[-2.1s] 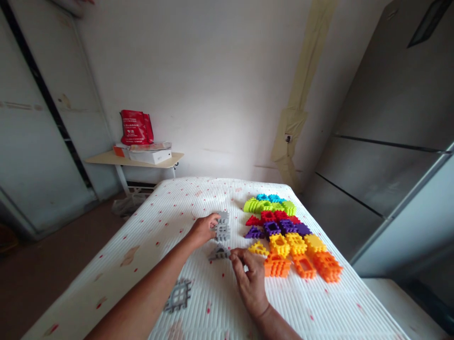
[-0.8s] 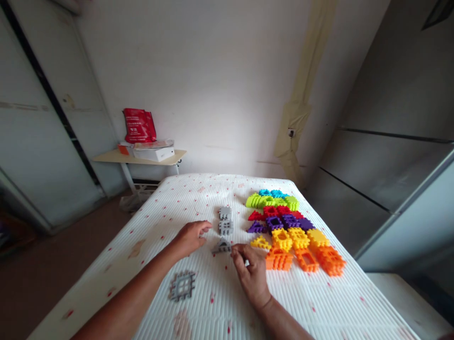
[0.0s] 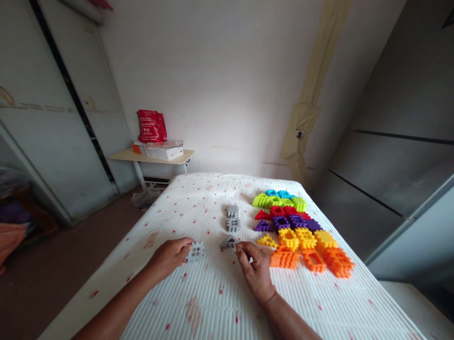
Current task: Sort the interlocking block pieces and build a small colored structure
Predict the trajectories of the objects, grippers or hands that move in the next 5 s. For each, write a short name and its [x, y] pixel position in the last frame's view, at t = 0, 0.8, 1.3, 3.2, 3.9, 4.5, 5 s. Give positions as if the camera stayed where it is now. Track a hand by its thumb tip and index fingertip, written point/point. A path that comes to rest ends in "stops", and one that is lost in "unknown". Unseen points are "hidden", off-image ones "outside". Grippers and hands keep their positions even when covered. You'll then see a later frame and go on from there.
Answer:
gray square lattice block: [196, 251] [193, 250] [232, 220] [234, 225] [234, 225] hidden hidden
pile of colorful interlocking blocks: [294, 231] [294, 231] [294, 231] [294, 231] [294, 231] [286, 230] [270, 236]
left hand: [191, 246]/[195, 249] [184, 260]/[194, 240] [224, 226]/[229, 210] unknown
right hand: [240, 249]/[235, 251] [240, 250]/[234, 252] [234, 255]/[227, 261] [209, 299]/[213, 298] [378, 241]/[374, 241] [304, 218]/[301, 215] [283, 212]/[283, 211]

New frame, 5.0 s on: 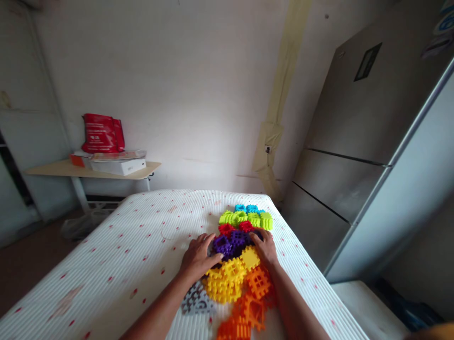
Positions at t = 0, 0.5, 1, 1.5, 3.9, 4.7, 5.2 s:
pile of colorful interlocking blocks: [238, 264] [229, 256] [226, 257] [229, 254] hidden [209, 235] [222, 256]
left hand: [218, 255]/[215, 236] [220, 256]/[218, 235] [217, 237]/[218, 228] [204, 233]/[207, 233] unknown
right hand: [252, 232]/[252, 230] [237, 238]/[240, 232] [232, 230]/[231, 225] [219, 235]/[216, 220] unknown

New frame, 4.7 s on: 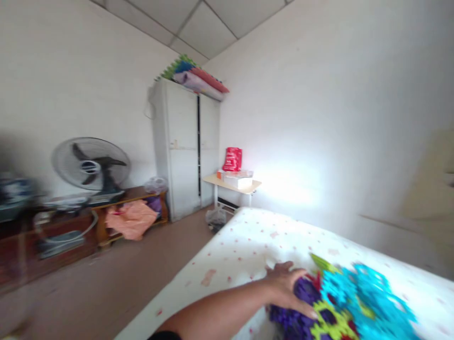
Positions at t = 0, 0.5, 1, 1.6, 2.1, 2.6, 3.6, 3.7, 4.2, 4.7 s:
pile of colorful interlocking blocks: [337, 304] outside [352, 325] [358, 326] [341, 316] outside outside outside outside outside
left hand: [326, 336]/[311, 274] [338, 324]/[331, 276] [347, 301]/[345, 267] [321, 284]/[325, 264] [342, 300]/[340, 264] [349, 288]/[343, 264] [313, 293]/[312, 263] [310, 294]/[310, 265] outside/[274, 313] outside/[309, 333]

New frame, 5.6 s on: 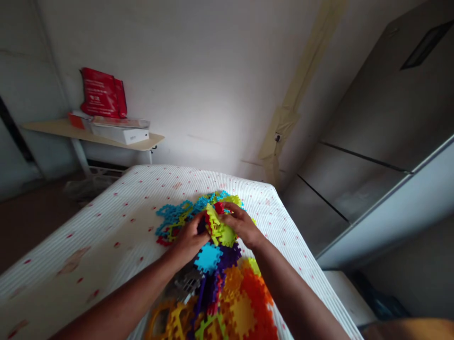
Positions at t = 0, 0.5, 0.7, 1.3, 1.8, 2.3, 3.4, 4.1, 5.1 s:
pile of colorful interlocking blocks: [213, 266] [214, 274] [214, 278] [215, 267] [212, 260] [212, 251] [203, 258] [204, 260] [197, 245]
left hand: [214, 230]/[217, 212] [169, 258]/[180, 232] [149, 328]/[172, 271] [189, 339]/[208, 287] [196, 299]/[204, 246] [220, 248]/[215, 219] [166, 263]/[174, 234] outside/[209, 304] [170, 222]/[176, 216]
right hand: [220, 218]/[220, 207] [239, 233]/[241, 209] [279, 290]/[272, 242] [245, 334]/[251, 266] [229, 274]/[237, 236] [222, 229]/[222, 214] [239, 315]/[229, 256] outside/[221, 294] [199, 211]/[199, 203]

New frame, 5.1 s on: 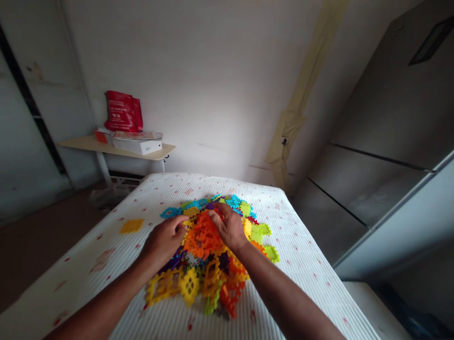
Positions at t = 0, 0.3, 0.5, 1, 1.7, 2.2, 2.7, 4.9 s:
pile of colorful interlocking blocks: [209, 247] [207, 250] [210, 245] [207, 242] [197, 243] [198, 245] [190, 247] [183, 267]
solid yellow square block: [132, 226] [138, 219] [142, 215] hidden hidden hidden hidden hidden
left hand: [184, 225]/[189, 220] [157, 217]/[159, 213] [155, 213]/[151, 206] [196, 206]/[194, 199] [180, 195]/[191, 201] [174, 201]/[177, 199] [179, 202]/[180, 199] outside/[145, 281]
right hand: [210, 213]/[210, 206] [234, 203]/[233, 198] [250, 202]/[251, 200] [225, 202]/[225, 199] [193, 214]/[193, 195] [177, 251]/[165, 221] unknown

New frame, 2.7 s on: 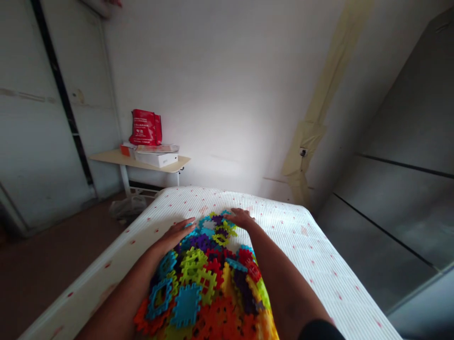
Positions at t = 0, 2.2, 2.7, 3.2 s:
pile of colorful interlocking blocks: [206, 281] [199, 318] [197, 327] [194, 328]
left hand: [195, 224]/[195, 218] outside/[152, 339] unknown

